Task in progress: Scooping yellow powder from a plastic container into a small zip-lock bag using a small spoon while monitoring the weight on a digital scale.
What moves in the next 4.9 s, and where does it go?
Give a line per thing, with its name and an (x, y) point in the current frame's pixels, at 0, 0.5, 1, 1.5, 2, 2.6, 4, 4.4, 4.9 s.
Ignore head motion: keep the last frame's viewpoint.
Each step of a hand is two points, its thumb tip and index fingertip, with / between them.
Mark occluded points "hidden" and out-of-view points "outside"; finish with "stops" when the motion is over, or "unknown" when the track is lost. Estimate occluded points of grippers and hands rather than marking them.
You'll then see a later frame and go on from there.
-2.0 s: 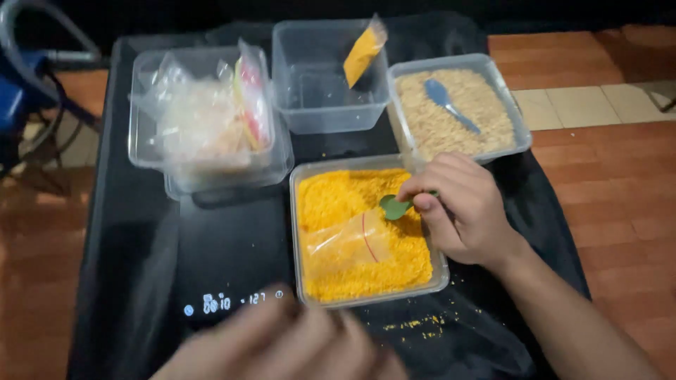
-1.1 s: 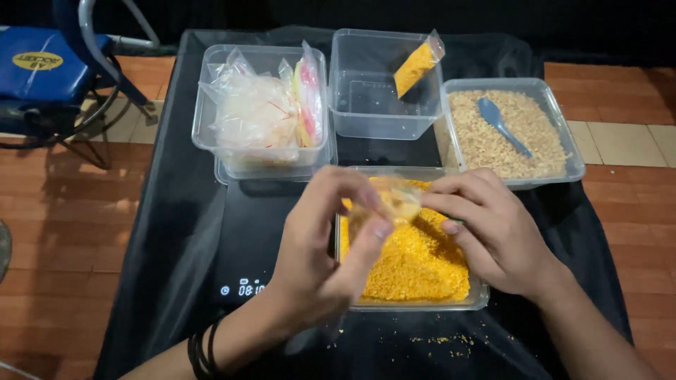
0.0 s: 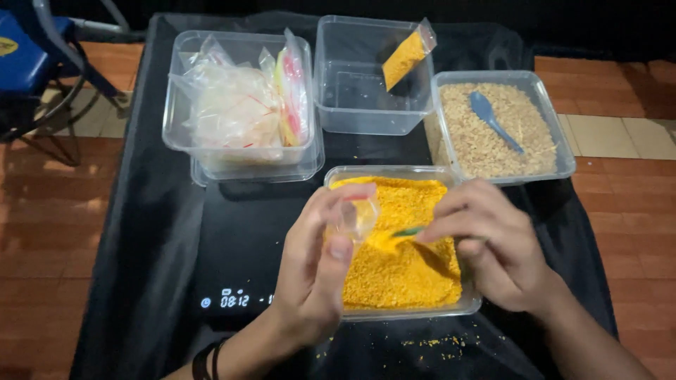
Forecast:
small green plastic spoon: (417, 231) (460, 194) (424, 211) (469, 198) (485, 216) (470, 213) (449, 208) (427, 218) (479, 201)
small clear zip-lock bag with red seal: (352, 214) (356, 226) (357, 222) (366, 237) (379, 240) (377, 243) (369, 232) (366, 235) (375, 243)
left hand: (341, 237)/(371, 198) (362, 240)/(365, 198) (362, 240)/(365, 201) (384, 250)/(376, 209) (400, 260)/(387, 213) (396, 257)/(387, 217) (376, 246)/(380, 210) (375, 247)/(380, 211) (396, 259)/(382, 219)
right hand: (468, 248)/(420, 237) (500, 182)/(461, 189) (447, 206)/(415, 209) (518, 193)/(474, 191) (542, 225)/(496, 214) (475, 202)/(470, 213) (484, 192)/(449, 201) (460, 203)/(426, 210) (539, 201)/(498, 197)

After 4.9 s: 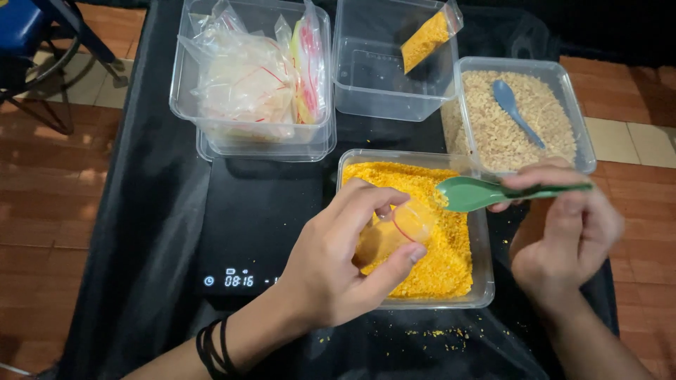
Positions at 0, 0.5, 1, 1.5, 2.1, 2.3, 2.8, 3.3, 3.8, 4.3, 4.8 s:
small green plastic spoon: (502, 193) (488, 182) (480, 196) (501, 205) (472, 200) (489, 193) (502, 215) (450, 208) (500, 208) (476, 198) (458, 212)
right hand: (569, 197)/(521, 190) (546, 187)/(492, 178) (530, 179)/(484, 184) (574, 219)/(524, 198) (519, 180)/(473, 188) (540, 180)/(491, 181) (576, 224)/(518, 209) (485, 203)/(447, 200) (558, 212)/(510, 198) (527, 183)/(482, 188) (493, 188)/(453, 202)

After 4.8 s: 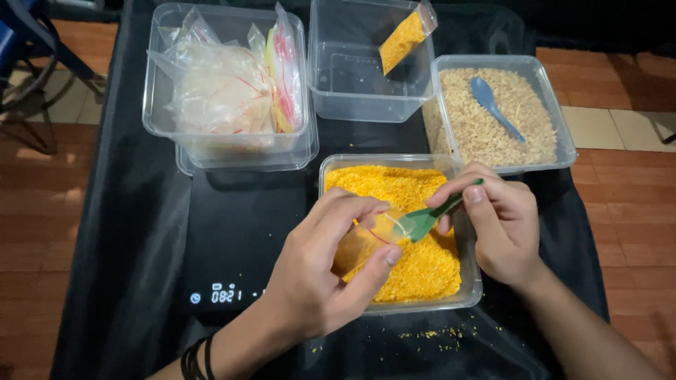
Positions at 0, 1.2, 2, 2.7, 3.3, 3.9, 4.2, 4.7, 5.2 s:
small green plastic spoon: (437, 211) (472, 199) (477, 212) (460, 205) (480, 211) (457, 199) (470, 218) (456, 190) (465, 184)
right hand: (469, 186)/(433, 202) (501, 167)/(462, 192) (548, 233)/(499, 209) (494, 173)/(457, 194) (537, 217)/(488, 208) (488, 178)/(459, 189) (522, 234)/(482, 213) (488, 171)/(454, 181) (502, 161)/(472, 171)

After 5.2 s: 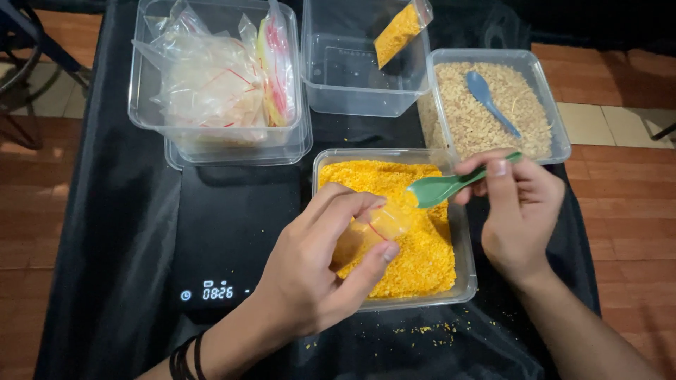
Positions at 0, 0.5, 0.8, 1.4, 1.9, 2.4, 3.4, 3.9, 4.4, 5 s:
small green plastic spoon: (459, 182) (467, 196) (430, 198) (468, 189) (463, 196) (429, 203) (419, 186) (439, 196) (449, 209) (418, 190)
small clear zip-lock bag with red seal: (371, 230) (369, 226) (366, 222) (370, 226) (368, 224) (366, 225) (363, 217) (365, 226) (367, 232) (361, 219)
left hand: (389, 247)/(379, 206) (378, 240)/(377, 204) (370, 233)/(378, 199) (385, 246)/(377, 203) (378, 239)/(377, 203) (378, 242)/(375, 202) (364, 230)/(371, 193) (374, 243)/(374, 201) (388, 250)/(376, 206) (364, 233)/(373, 197)
right hand: (497, 158)/(466, 168) (516, 196)/(476, 185) (459, 201)/(431, 190) (510, 173)/(475, 174) (500, 195)/(463, 190) (451, 184)/(428, 192) (451, 191)/(419, 179) (467, 174)/(438, 185) (500, 222)/(456, 204) (446, 189)/(418, 185)

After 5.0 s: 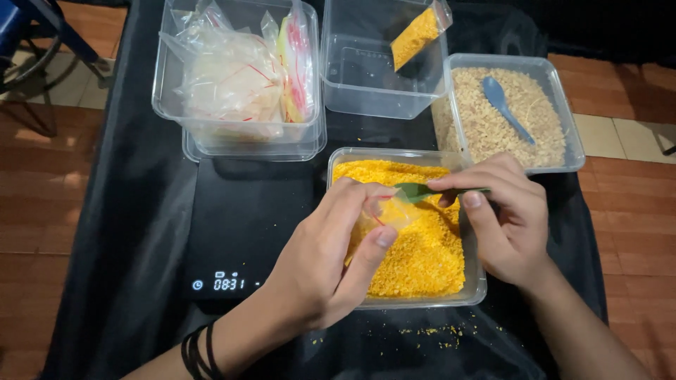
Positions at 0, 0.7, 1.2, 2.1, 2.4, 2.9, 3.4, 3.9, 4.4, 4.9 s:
small green plastic spoon: (435, 191) (497, 192) (491, 193) (474, 213) (477, 182) (458, 195) (492, 188) (497, 192) (450, 196) (443, 209)
small clear zip-lock bag with red seal: (380, 216) (383, 230) (384, 222) (385, 229) (390, 222) (396, 222) (390, 224) (393, 228) (373, 208) (376, 211)
left hand: (384, 229)/(391, 195) (403, 246)/(392, 206) (396, 244)/(390, 201) (405, 246)/(396, 205) (404, 242)/(394, 202) (406, 244)/(398, 202) (409, 247)/(397, 204) (403, 248)/(402, 199) (382, 220)/(383, 182) (386, 226)/(384, 185)
right hand: (465, 190)/(435, 186) (537, 189)/(505, 181) (524, 166)/(486, 182) (530, 225)/(493, 207) (521, 173)/(482, 172) (486, 173)/(455, 186) (538, 170)/(503, 184) (550, 198)/(504, 181) (492, 195)/(452, 190) (473, 186)/(440, 201)

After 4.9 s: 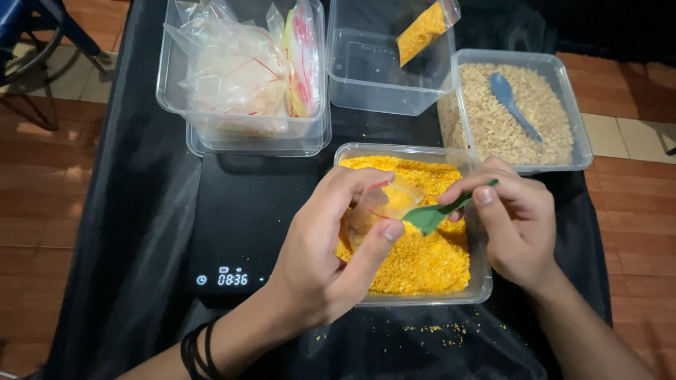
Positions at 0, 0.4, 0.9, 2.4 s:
small green plastic spoon: (448, 208) (498, 181) (492, 194) (482, 224)
small clear zip-lock bag with red seal: (380, 209) (392, 225) (391, 221) (400, 232)
left hand: (391, 224)/(388, 183) (418, 246)/(407, 201) (410, 238)/(401, 198) (422, 251)/(413, 202)
right hand: (479, 185)/(444, 199) (546, 163)/(514, 171) (547, 185)/(498, 185) (550, 272)/(492, 230)

